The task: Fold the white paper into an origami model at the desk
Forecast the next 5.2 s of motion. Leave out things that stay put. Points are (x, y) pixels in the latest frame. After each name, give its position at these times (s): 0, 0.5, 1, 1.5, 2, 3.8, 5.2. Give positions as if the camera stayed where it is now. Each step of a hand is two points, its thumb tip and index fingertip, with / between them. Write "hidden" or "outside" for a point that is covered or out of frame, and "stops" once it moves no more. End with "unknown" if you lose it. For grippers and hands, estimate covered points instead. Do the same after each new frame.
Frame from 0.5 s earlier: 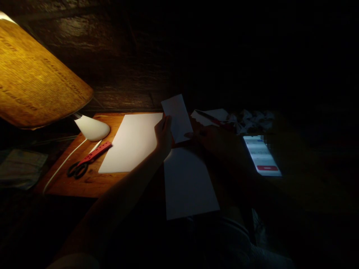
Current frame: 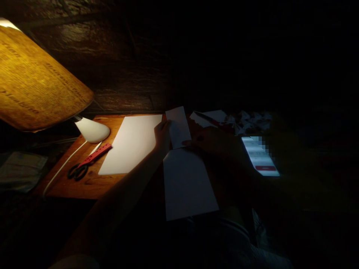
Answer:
small folded white paper: (179, 128) (187, 134) (189, 137) (190, 138) (190, 139) (188, 132) (179, 137)
left hand: (173, 119)/(168, 128) (181, 126)/(173, 131) (184, 129)/(178, 135) (185, 130)/(179, 136) (185, 131)/(178, 137) (174, 121)/(174, 120) (180, 137)/(186, 128)
right hand: (183, 143)/(195, 149) (192, 129)/(196, 136) (198, 124)/(200, 131) (198, 124)/(202, 132) (199, 123)/(202, 129) (194, 136)/(193, 132) (192, 145)/(185, 144)

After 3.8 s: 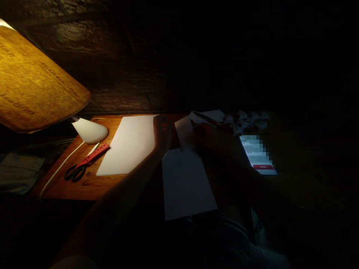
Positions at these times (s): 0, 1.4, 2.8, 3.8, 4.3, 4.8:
small folded white paper: (187, 132) (177, 137) stops
dark-bladed scissors with red handles: (211, 120) (211, 120) (211, 120) (214, 120) (205, 131) (203, 131)
left hand: (173, 121)/(172, 120) (179, 137)/(184, 127) (185, 143)/(184, 124) (186, 146)/(183, 124) stops
right hand: (193, 136)/(192, 132) (190, 145)/(184, 144) (198, 134)/(192, 133) (218, 123)/(220, 121) (207, 133)/(211, 133) (208, 134)/(211, 134)

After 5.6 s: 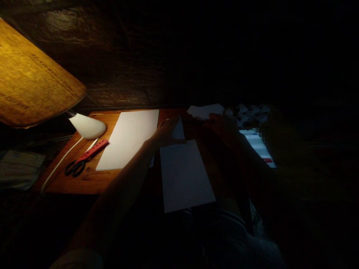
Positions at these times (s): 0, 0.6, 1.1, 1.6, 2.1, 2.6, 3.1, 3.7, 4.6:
dark-bladed scissors with red handles: (202, 123) (204, 120) (206, 121) (206, 125) (207, 131) (208, 135) (208, 137) (213, 112) (210, 110)
left hand: (186, 143)/(182, 118) (186, 143)/(181, 117) (185, 143)/(181, 118) (184, 138)/(181, 119) (177, 133)/(181, 120) stops
right hand: (204, 125)/(209, 125) (203, 122)/(207, 122) (204, 124)/(209, 124) (207, 128)/(211, 128) (208, 133)/(215, 131) (207, 138)/(217, 134) (209, 140)/(217, 135) (213, 118)/(218, 118) (201, 121)/(198, 119)

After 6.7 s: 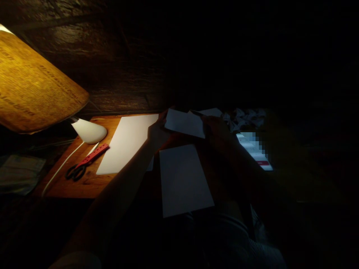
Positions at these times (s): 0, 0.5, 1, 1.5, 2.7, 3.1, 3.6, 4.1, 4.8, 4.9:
small folded white paper: (185, 123) (187, 124) (188, 140) (187, 144) (189, 133) (184, 128) (183, 133) stops
left hand: (168, 118)/(173, 113) (170, 122)/(173, 116) (176, 126)/(172, 122) (178, 124)/(177, 120) (179, 127)/(179, 124) (173, 126)/(178, 124) (187, 129)/(181, 128) (183, 125)/(176, 126) stops

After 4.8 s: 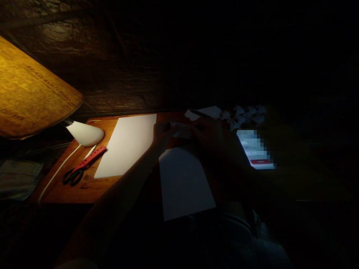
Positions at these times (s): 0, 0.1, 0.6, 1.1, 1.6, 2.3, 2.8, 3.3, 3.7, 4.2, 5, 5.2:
small folded white paper: (181, 130) (181, 130) (182, 130) (182, 130) (180, 135) (179, 142) (182, 139) (185, 143) (185, 144) (190, 136) (186, 133) (186, 133)
left hand: (182, 125)/(177, 126) (183, 125)/(177, 126) (180, 123)/(175, 126) (177, 121)/(173, 125) (175, 124)/(170, 128) (181, 129)/(176, 131) (182, 128)/(179, 131) (187, 131)/(182, 136) (187, 132)/(180, 136) (184, 129)/(180, 134) (180, 122)/(176, 127) (184, 126)/(180, 127)
right hand: (187, 128)/(188, 130) (186, 128)/(188, 129) (188, 126)/(189, 129) (190, 126)/(192, 130) (186, 126)/(191, 133) (184, 134)/(190, 138) (188, 131)/(192, 136) (189, 130)/(190, 133) (188, 131)/(190, 135) (194, 124)/(197, 128) (187, 133)/(188, 134) (184, 132)/(186, 133)

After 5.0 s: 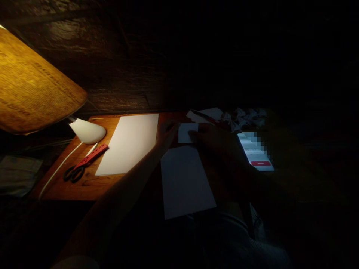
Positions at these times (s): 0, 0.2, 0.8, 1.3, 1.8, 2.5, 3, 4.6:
small folded white paper: (188, 133) (188, 133) (185, 142) (184, 142) (184, 145) (185, 143) (187, 140) (196, 131)
flat white paper sheet: (186, 182) (186, 182) (186, 182) (186, 182) (186, 182) (186, 182) (186, 182) (188, 159)
left hand: (182, 123)/(178, 127) (186, 127)/(182, 127) (189, 133)/(185, 132) (187, 133)/(185, 134) (186, 134)/(184, 135) (186, 134)/(184, 136) (185, 130)/(179, 134) (183, 139)/(184, 136)
right hand: (189, 133)/(190, 134) (186, 132)/(188, 133) (189, 131)/(191, 136) (189, 132)/(189, 136) (191, 134)/(190, 135) (191, 134)/(189, 136) (192, 130)/(191, 134) (199, 124)/(201, 127)

